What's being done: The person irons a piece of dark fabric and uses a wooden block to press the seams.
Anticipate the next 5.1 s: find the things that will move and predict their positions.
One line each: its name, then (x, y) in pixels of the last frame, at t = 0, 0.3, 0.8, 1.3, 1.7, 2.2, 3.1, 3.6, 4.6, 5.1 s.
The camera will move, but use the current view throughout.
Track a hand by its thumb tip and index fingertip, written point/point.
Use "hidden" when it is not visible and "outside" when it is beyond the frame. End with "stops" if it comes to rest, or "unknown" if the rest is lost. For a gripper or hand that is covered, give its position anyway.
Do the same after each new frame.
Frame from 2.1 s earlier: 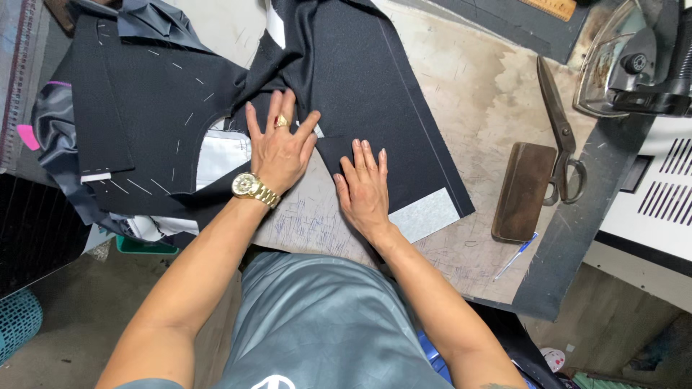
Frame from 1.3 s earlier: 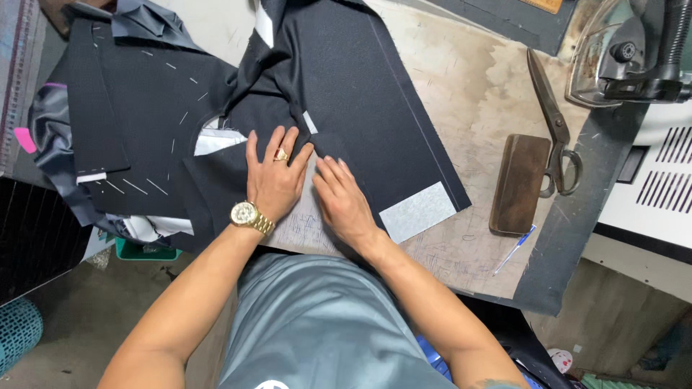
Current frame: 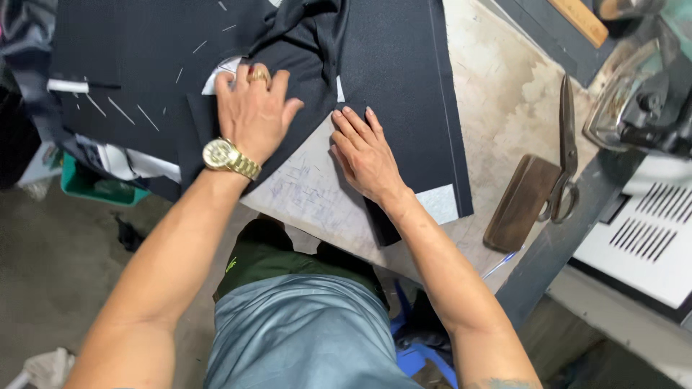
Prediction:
dark fabric jacket: (276, 63) (283, 75) (292, 89) (294, 90) (294, 96) (296, 105) (294, 96) stops
left hand: (303, 101)/(282, 82) (298, 107)/(297, 96) (341, 142)/(339, 123) (345, 147)/(350, 129) (355, 196)/(360, 171) (322, 114)/(321, 97) (317, 134)/(321, 106) (313, 132)/(329, 108) (316, 130)/(325, 108) (318, 130)/(328, 110)
right hand: (334, 145)/(333, 136) (352, 145)/(352, 135) (353, 162)/(350, 149) (354, 171)/(346, 159) (379, 218)/(375, 211) (351, 142)/(341, 137) (349, 144)/(339, 137) (352, 147)/(343, 144) (353, 157)/(348, 148) (356, 145)/(338, 136)

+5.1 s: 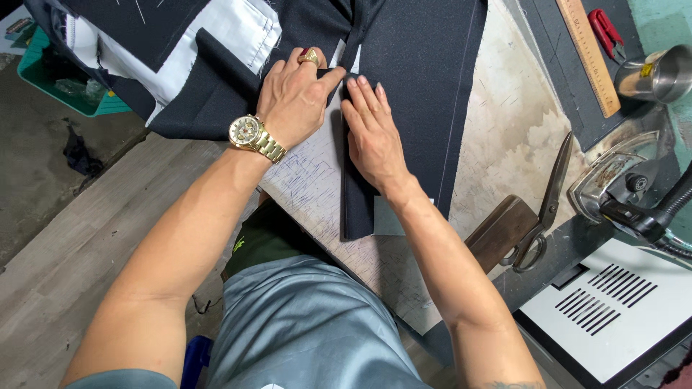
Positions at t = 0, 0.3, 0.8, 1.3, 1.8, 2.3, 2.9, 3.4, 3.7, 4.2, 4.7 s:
dark fabric jacket: (306, 41) (310, 40) (310, 42) (310, 38) (315, 38) (317, 49) (314, 70) (315, 84) (311, 92) (309, 99) (304, 106)
left hand: (325, 88)/(342, 71) (319, 74)/(348, 65) (320, 72)/(343, 61) (322, 70)/(343, 55) (324, 78)/(352, 73) (349, 110)/(355, 102) (338, 166)/(353, 151) (336, 204)/(350, 190) (336, 208)/(349, 194) (334, 217)/(350, 205) (332, 212)/(348, 199)
right hand: (358, 120)/(342, 104) (354, 118)/(341, 96) (354, 113)/(347, 96) (353, 115)/(346, 107) (348, 123)/(340, 114) (353, 151)/(340, 139) (359, 215)/(372, 201) (352, 216)/(370, 205) (353, 216)/(372, 204) (334, 243)/(336, 238) (344, 249)/(342, 246)

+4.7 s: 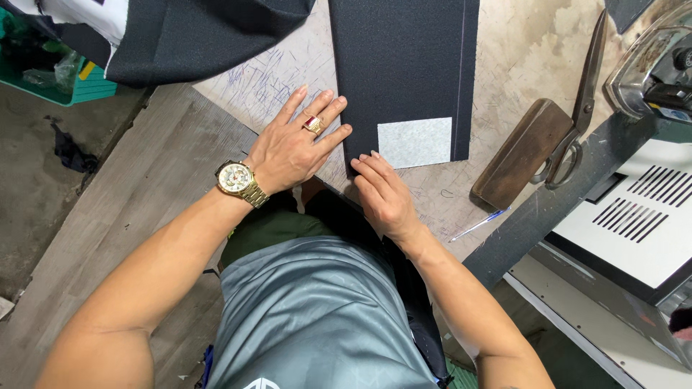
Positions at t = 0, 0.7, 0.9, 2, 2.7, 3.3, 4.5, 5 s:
dark fabric jacket: (281, 13) (281, 20) (282, 20) (282, 25) (281, 27) (283, 11) outside outside
brown wooden block: (521, 155) (521, 155) (521, 155) (521, 155) (521, 155) (521, 155) (380, 157) (382, 176)
left hand: (336, 145)/(351, 127) (333, 171)/(351, 153) (333, 173)/(352, 154) (336, 163)/(349, 148) (335, 169)/(351, 155) (334, 183)/(349, 167) (332, 185)/(340, 174) (335, 120)/(343, 101)
right hand: (356, 181)/(354, 179) (352, 182)/(351, 181) (354, 184)/(351, 182) (354, 186)/(350, 183) (351, 189)/(349, 187) (353, 193)/(351, 191) (384, 188)/(381, 161) (383, 199)/(384, 175)

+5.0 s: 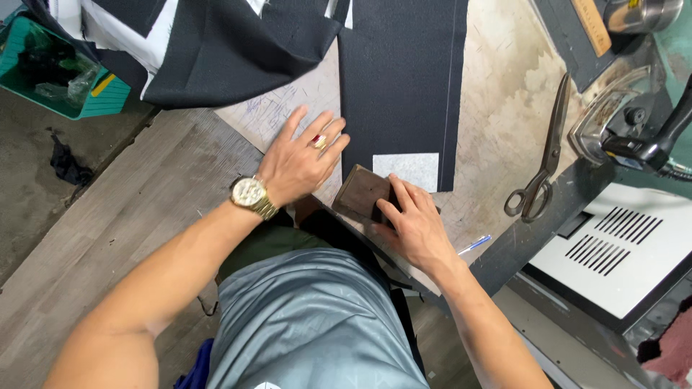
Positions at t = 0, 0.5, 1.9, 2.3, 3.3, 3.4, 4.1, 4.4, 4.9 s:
dark fabric jacket: (297, 24) outside (298, 5) (297, 4) outside outside outside outside outside
steam iron: (627, 124) (627, 124) (627, 124) (627, 124) (627, 124) (627, 124) (485, 141) (380, 98) (376, 111)
left hand: (340, 151)/(348, 136) (335, 44)/(346, 30) (349, 78)/(344, 36) (347, 76)/(344, 32) (347, 40)/(337, 39) (344, 36)/(336, 37) (340, 39)/(335, 32) stops
right hand: (377, 224)/(379, 202) (350, 86)/(348, 71) (345, 142)/(344, 132) (345, 144)/(345, 136) (631, 160)/(649, 143) (640, 151)/(655, 124) (513, 130)/(517, 122) (361, 118)/(406, 106) (352, 156)/(382, 129)

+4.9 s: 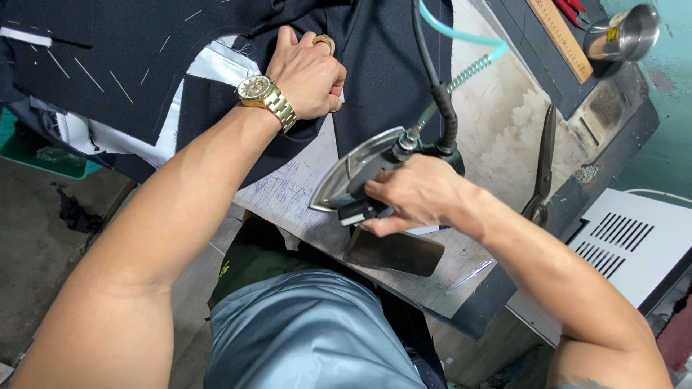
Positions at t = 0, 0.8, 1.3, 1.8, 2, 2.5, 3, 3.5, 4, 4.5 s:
dark fabric jacket: (287, 67) (285, 66) (286, 67) (285, 71) (283, 70) (293, 84) stops
brown wooden block: (394, 250) (394, 250) (394, 250) (394, 250) (394, 250) (399, 247) (333, 305) (335, 211) (339, 270) (278, 247)
steam iron: (381, 178) (389, 157) (392, 156) (386, 117) (381, 120) (370, 183) (394, 242) (414, 279) (464, 263) (364, 168)
left hand: (336, 103)/(332, 101) (341, 79)/(329, 87) (344, 71)/(328, 80) (347, 67)/(328, 77) (342, 68)/(336, 75) (408, 261)/(414, 251) (330, 333)/(337, 309) (334, 243)/(347, 222) (335, 295)/(349, 279) (269, 280)/(272, 258)
right hand: (364, 228)/(388, 197) (371, 157)/(404, 160) (376, 155)/(410, 157) (365, 158)/(402, 128) (364, 166)/(399, 136) (353, 217)/(371, 189) (372, 271)/(391, 251) (391, 309)/(411, 287) (458, 258)/(465, 257) (362, 140)/(382, 152)

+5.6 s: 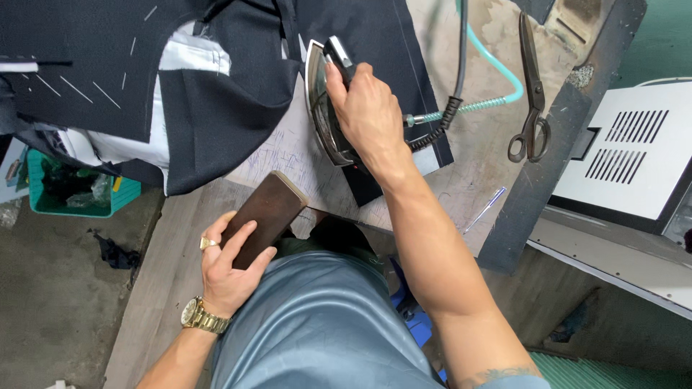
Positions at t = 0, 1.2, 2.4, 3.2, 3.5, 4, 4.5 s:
brown wooden block: (259, 219) (343, 180) (261, 196) (257, 195) (264, 198) stops
steam iron: (346, 105) (425, 229) (348, 127) (341, 115) (337, 95) (341, 112) (358, 153)
left hand: (272, 246)/(254, 225) (339, 203)/(344, 177) (273, 221)/(254, 199) (268, 221)/(248, 199) (272, 222)/(256, 202) (278, 227)/(260, 207) (282, 225)/(264, 205)
right hand: (330, 67)/(353, 94) (410, 243)/(428, 240) (334, 108)/(357, 121) (327, 92)/(354, 105) (326, 60)/(350, 84) (325, 82)/(352, 98) (344, 143)/(368, 152)

